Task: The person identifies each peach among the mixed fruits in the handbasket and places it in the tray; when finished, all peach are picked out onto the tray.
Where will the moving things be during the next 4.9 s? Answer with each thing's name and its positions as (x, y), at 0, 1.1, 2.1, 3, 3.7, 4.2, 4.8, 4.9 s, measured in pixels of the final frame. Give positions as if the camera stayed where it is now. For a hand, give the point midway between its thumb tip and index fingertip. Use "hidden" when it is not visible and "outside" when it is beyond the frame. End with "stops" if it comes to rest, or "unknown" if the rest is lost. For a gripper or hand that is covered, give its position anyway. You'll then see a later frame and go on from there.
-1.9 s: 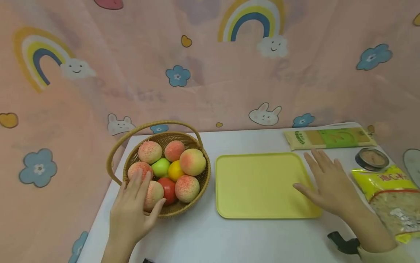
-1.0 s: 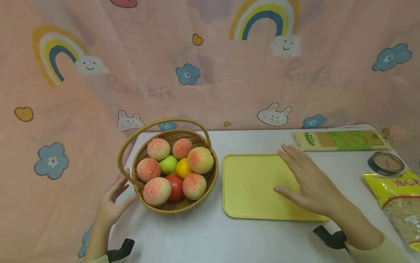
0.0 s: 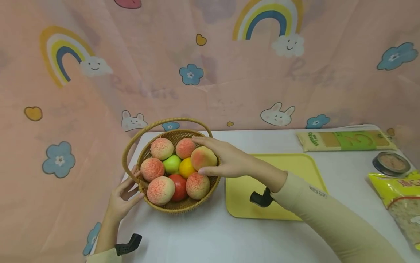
speckled pink peach: (161, 148) (161, 148) (160, 149) (157, 147) (155, 148) (174, 158) (226, 157) (233, 158)
right hand: (201, 154) (163, 141) (166, 147) (164, 144) (164, 145) (185, 155) (238, 156) (244, 156)

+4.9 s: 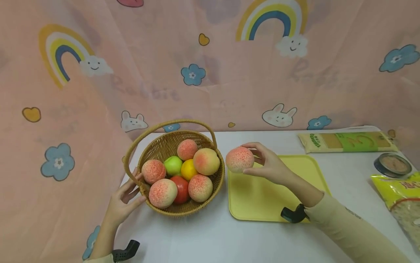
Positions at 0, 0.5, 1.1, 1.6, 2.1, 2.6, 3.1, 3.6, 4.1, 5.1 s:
smooth yellow-pink peach: (206, 161) (206, 161) (206, 161) (206, 161) (206, 161) (206, 161) (206, 162) (206, 162) (216, 157) (271, 157)
right hand: (247, 158) (254, 159) (249, 159) (250, 154) (238, 154) (217, 158) (209, 159) (209, 159) (221, 156) (277, 155)

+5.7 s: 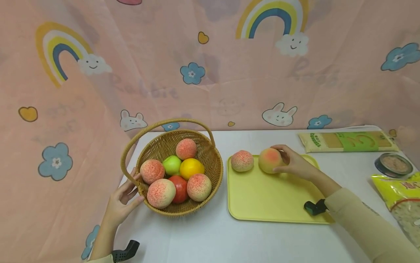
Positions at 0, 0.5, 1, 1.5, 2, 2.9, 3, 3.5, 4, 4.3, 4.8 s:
speckled deep pink peach: (186, 149) (186, 149) (186, 149) (186, 149) (186, 149) (185, 150) (186, 150) (185, 150) (185, 151) (183, 150) (166, 151)
right hand: (277, 158) (275, 153) (253, 152) (213, 155) (180, 143) (183, 143) (184, 144) (189, 148) (190, 148) (187, 148) (172, 148)

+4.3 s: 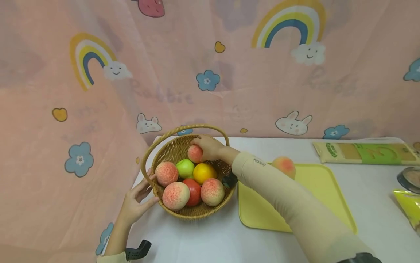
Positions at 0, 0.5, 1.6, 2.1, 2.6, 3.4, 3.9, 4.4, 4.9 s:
speckled deep pink peach: (196, 153) (181, 153) (285, 171) (316, 169) stops
right hand: (200, 152) (185, 151) (289, 168) (321, 165) (321, 167) (312, 157) (277, 162) (230, 159) (195, 152)

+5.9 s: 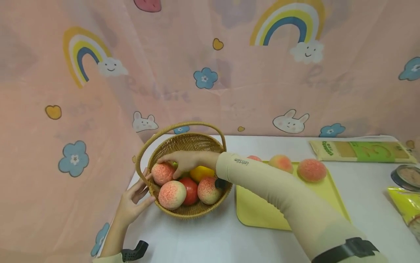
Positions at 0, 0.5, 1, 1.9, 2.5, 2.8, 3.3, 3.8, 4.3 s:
speckled pink peach: (163, 173) (163, 172) (163, 172) (173, 157) (207, 162) (235, 166) (256, 196) (255, 198) (256, 200)
right hand: (172, 170) (171, 170) (170, 170) (177, 155) (212, 158) (241, 163) (261, 190) (262, 194) (260, 184)

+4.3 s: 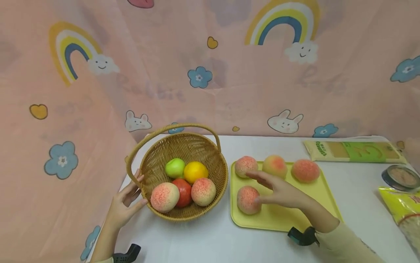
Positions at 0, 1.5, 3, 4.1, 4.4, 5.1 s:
speckled pink and cream peach: (165, 197) (165, 197) (167, 184) (268, 185) (280, 195) (283, 201)
right hand: (254, 185) (166, 178) (171, 184) (273, 180) (283, 190) (286, 197)

